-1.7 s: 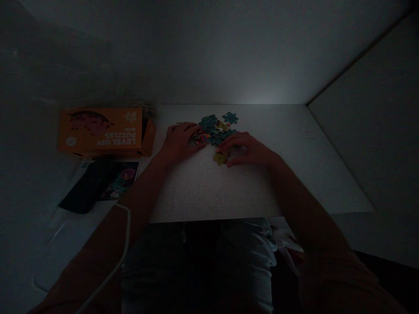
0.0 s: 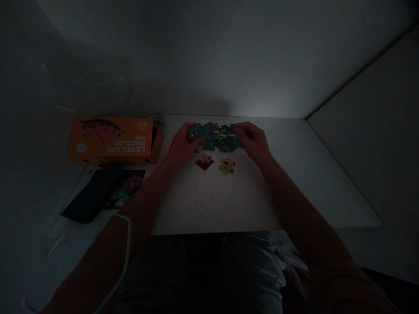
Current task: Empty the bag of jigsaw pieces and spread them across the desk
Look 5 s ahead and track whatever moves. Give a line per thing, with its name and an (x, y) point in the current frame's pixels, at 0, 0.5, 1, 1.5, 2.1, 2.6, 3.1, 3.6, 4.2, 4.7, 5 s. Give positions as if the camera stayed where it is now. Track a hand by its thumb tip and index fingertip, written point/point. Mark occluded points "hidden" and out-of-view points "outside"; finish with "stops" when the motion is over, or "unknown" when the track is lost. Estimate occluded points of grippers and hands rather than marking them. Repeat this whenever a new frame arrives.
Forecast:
yellow-green and pink puzzle piece: (227, 166) (227, 166) (227, 166) (227, 166) hidden hidden hidden (227, 167) (227, 164) (277, 134) (279, 137)
brown and pink corner puzzle piece: (205, 161) (205, 161) (205, 161) (205, 161) (205, 161) (205, 162) (208, 176) stops
red, orange and purple puzzle piece: (231, 130) (223, 139) (212, 188) (212, 188) (212, 188) (212, 188) hidden hidden hidden hidden hidden
dark red puzzle piece with white letters: hidden hidden hidden (222, 142) (209, 191) stops
yellow and red puzzle piece: hidden hidden hidden hidden (199, 134) (203, 137) (199, 136) (204, 141) (203, 136) (211, 142) (217, 144)
left hand: (205, 138)/(198, 128) (199, 132)/(187, 120) (214, 145)/(211, 133) (211, 143)/(206, 126) (199, 130)/(195, 129) (203, 133)/(196, 130) (199, 131)/(192, 129) (205, 135)/(199, 128) (199, 130)/(197, 125) (206, 138)/(204, 132) (213, 142)/(210, 135)
right hand: (232, 130)/(232, 129) (227, 144)/(230, 134) (217, 153)/(219, 144) (223, 142)/(229, 139) (217, 167)/(214, 162) (210, 166)/(211, 160) (212, 178)/(212, 171) (231, 174)/(229, 158) (232, 158)/(234, 155) (279, 131)/(286, 126) (225, 144)/(228, 141)

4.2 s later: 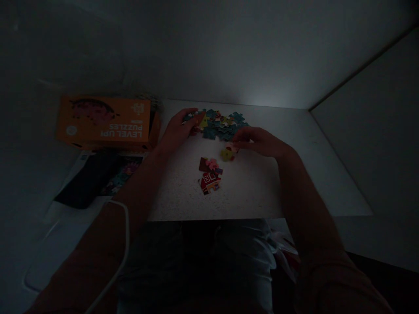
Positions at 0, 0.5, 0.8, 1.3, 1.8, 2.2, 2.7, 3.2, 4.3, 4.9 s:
yellow-green and pink puzzle piece: (228, 153) (280, 124) (284, 125) (284, 125) hidden hidden hidden hidden hidden hidden
yellow and red puzzle piece: (204, 122) (212, 129) (219, 132) (225, 129) (258, 126) (282, 124) stops
orange and red puzzle piece: hidden hidden hidden hidden hidden (219, 131) (208, 160) (201, 162) stops
red puzzle piece with yellow patch: hidden hidden hidden hidden hidden hidden hidden (217, 130) (206, 174) (206, 174)
cream and orange puzzle piece: hidden hidden hidden hidden hidden hidden hidden hidden (196, 127) (212, 128)
left hand: (199, 116)/(197, 111) (206, 125)/(205, 119) (214, 130)/(211, 122) (217, 137)/(215, 125) (213, 133)/(212, 122) (212, 127)/(211, 120) (204, 119)/(203, 118) (215, 122)/(210, 128) (194, 135)/(200, 118) (210, 139)/(218, 111)
right hand: (233, 147)/(236, 144) (281, 121)/(289, 116) (226, 132)/(229, 129) (228, 127)/(231, 128) (275, 119)/(283, 117) (221, 136)/(226, 137) (222, 155)/(217, 149) (219, 138)/(222, 137) (226, 129)/(228, 124) (218, 140)/(218, 118)

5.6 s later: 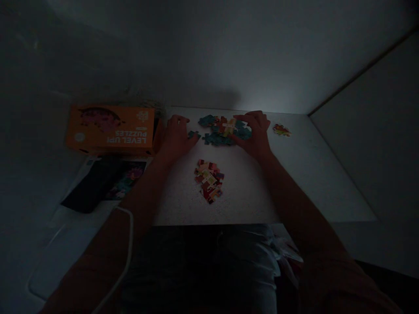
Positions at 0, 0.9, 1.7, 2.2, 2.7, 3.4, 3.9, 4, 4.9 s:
cream and orange puzzle piece: (228, 126) (231, 124) (208, 168) hidden hidden hidden hidden hidden hidden
brown and green edge puzzle piece: (192, 135) (199, 119) (205, 122) (219, 163) (219, 163) hidden hidden hidden hidden
lime green puzzle piece with white spot: hidden hidden hidden (231, 131) (233, 122) (218, 153) (214, 163) stops
left hand: (196, 136)/(193, 123) (196, 113)/(200, 118) (198, 119)/(198, 126) (203, 130)/(202, 132) (205, 135)/(203, 134) (212, 147)/(212, 135) (210, 134)/(205, 127) (212, 135)/(206, 126) (211, 146)/(210, 136)
right hand: (228, 135)/(232, 118) (231, 133)/(235, 116) (225, 141)/(227, 129) (227, 133)/(224, 126) (231, 131)/(234, 116) (220, 159)/(224, 120) (221, 143)/(222, 130) (221, 143)/(221, 129) (273, 110)/(274, 115)

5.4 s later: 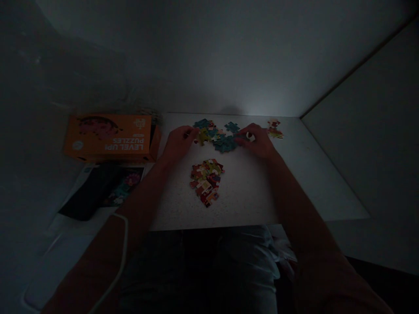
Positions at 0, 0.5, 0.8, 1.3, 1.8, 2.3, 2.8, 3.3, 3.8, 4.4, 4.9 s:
red and blue puzzle piece: hidden hidden (232, 140) (230, 133) (221, 137) (224, 133) (249, 131) (271, 129) (271, 129) (271, 129) hidden
red and white striped puzzle piece: hidden hidden hidden (233, 154) (233, 154) (233, 154) (233, 154) (229, 145) (217, 156) (215, 161) (247, 142)
left hand: (198, 129)/(196, 137) (198, 128)/(197, 134) (196, 130)/(195, 130) (196, 131)/(196, 130) (214, 141)/(212, 140) (211, 137)/(210, 131) (199, 132)/(198, 131) (202, 132)/(200, 133) (202, 131)/(200, 134) (203, 138)/(202, 138) (203, 138)/(203, 138)

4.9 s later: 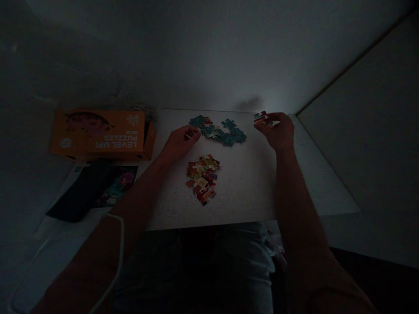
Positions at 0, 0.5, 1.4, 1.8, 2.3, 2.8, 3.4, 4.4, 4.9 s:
red and white striped puzzle piece: (243, 139) (269, 123) hidden hidden hidden hidden hidden hidden hidden
red multicolored puzzle piece: hidden (238, 135) (232, 126) (232, 128) hidden hidden hidden hidden hidden
red and green patterned puzzle piece: hidden hidden hidden hidden (239, 134) (247, 122) (255, 118) (257, 123) (257, 123)

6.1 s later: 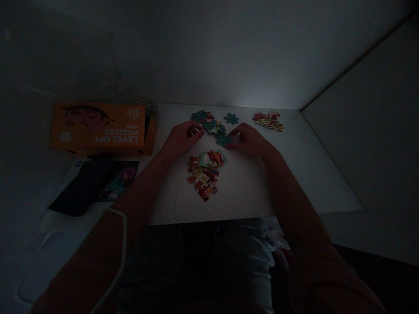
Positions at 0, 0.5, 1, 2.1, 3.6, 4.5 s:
mint and red edge puzzle piece: (224, 140) (227, 128) (222, 133) (212, 156) stops
orange puzzle piece with teal back: (231, 119) (231, 119) (231, 119) (233, 125) (222, 123) hidden
right hand: (226, 148)/(231, 139) (229, 131)/(235, 129) (228, 134)/(228, 131) (233, 128)/(236, 125) (231, 131)/(225, 126) (218, 139)/(215, 129)

